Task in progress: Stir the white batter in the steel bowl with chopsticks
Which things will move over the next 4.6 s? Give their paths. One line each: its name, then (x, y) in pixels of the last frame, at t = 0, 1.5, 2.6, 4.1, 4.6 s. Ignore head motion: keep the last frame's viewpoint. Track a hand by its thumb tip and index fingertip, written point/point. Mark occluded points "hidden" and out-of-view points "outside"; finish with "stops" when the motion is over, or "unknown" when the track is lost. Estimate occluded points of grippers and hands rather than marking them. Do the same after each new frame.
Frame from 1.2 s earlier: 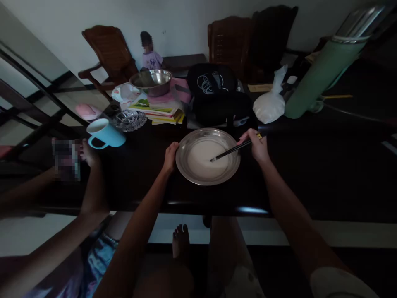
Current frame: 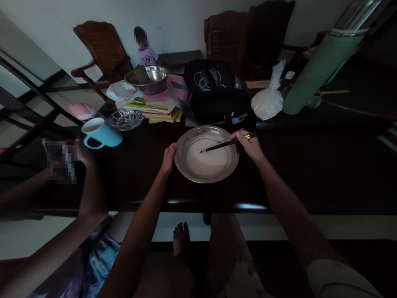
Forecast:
pair of black chopsticks with gold bands: (228, 143) (237, 142) (235, 146) (227, 145) (227, 143)
right hand: (236, 133)/(230, 141) (246, 125)/(238, 135) (244, 127)/(237, 137) (236, 132)/(229, 140) (235, 133)/(228, 139)

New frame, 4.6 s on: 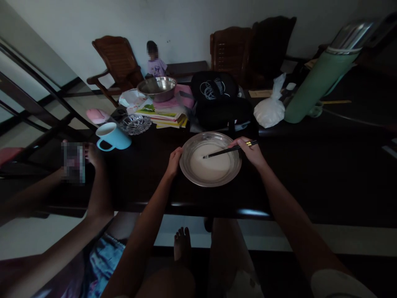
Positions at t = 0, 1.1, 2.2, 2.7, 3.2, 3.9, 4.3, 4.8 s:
right hand: (238, 140)/(232, 145) (247, 133)/(240, 141) (243, 135)/(237, 145) (244, 135)/(237, 144) (241, 137)/(235, 145) (243, 135)/(236, 143) stops

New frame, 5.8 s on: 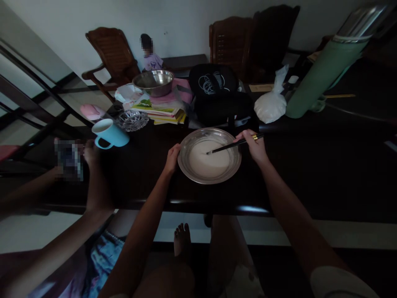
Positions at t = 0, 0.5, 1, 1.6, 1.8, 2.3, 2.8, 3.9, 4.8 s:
right hand: (243, 130)/(237, 139) (245, 129)/(239, 138) (248, 128)/(240, 138) (246, 131)/(239, 140) (236, 137)/(231, 144) (236, 136)/(231, 142) (239, 135)/(233, 142) (247, 129)/(239, 139) (245, 129)/(238, 140)

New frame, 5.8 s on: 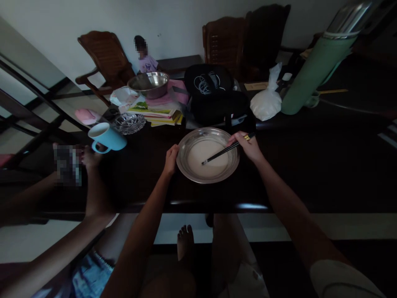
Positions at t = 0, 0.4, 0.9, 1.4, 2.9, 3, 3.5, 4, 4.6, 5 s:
pair of black chopsticks with gold bands: (228, 149) (239, 145) (241, 143) (241, 141) (231, 149) (229, 146) (246, 148) (245, 141) (234, 141) (230, 151)
right hand: (235, 133)/(229, 141) (250, 124)/(241, 135) (253, 123)/(244, 134) (253, 123)/(243, 133) (239, 132)/(232, 142) (235, 135)/(229, 143) (258, 123)/(248, 137) (259, 122)/(248, 133) (240, 131)/(233, 139) (235, 135)/(231, 146)

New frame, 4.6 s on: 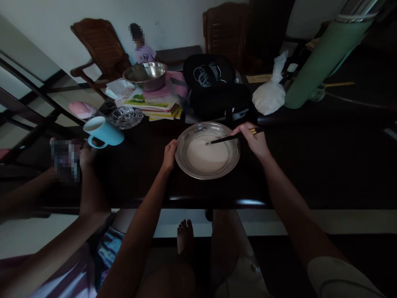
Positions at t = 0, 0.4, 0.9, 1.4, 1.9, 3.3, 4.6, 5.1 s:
pair of black chopsticks with gold bands: (235, 137) (231, 147) (238, 144) (239, 142) (241, 140) (234, 137) (233, 146) (234, 145)
right hand: (241, 126)/(234, 134) (236, 130)/(231, 141) (246, 122)/(238, 135) (248, 121)/(239, 132) (252, 118)/(241, 131) (241, 124)/(234, 132) (238, 129)/(232, 136) (239, 130)/(233, 137)

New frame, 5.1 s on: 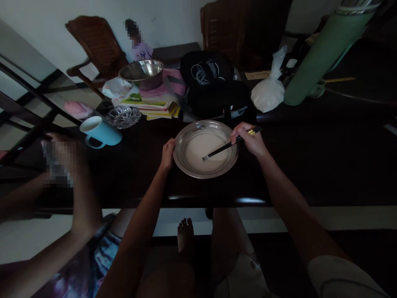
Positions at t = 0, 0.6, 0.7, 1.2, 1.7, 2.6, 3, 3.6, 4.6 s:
right hand: (237, 128)/(231, 135) (227, 133)/(226, 138) (233, 127)/(231, 133) (237, 124)/(233, 132) (234, 126)/(230, 133) (230, 130)/(228, 138) (237, 124)/(232, 136) (229, 131)/(226, 139) (231, 127)/(227, 137)

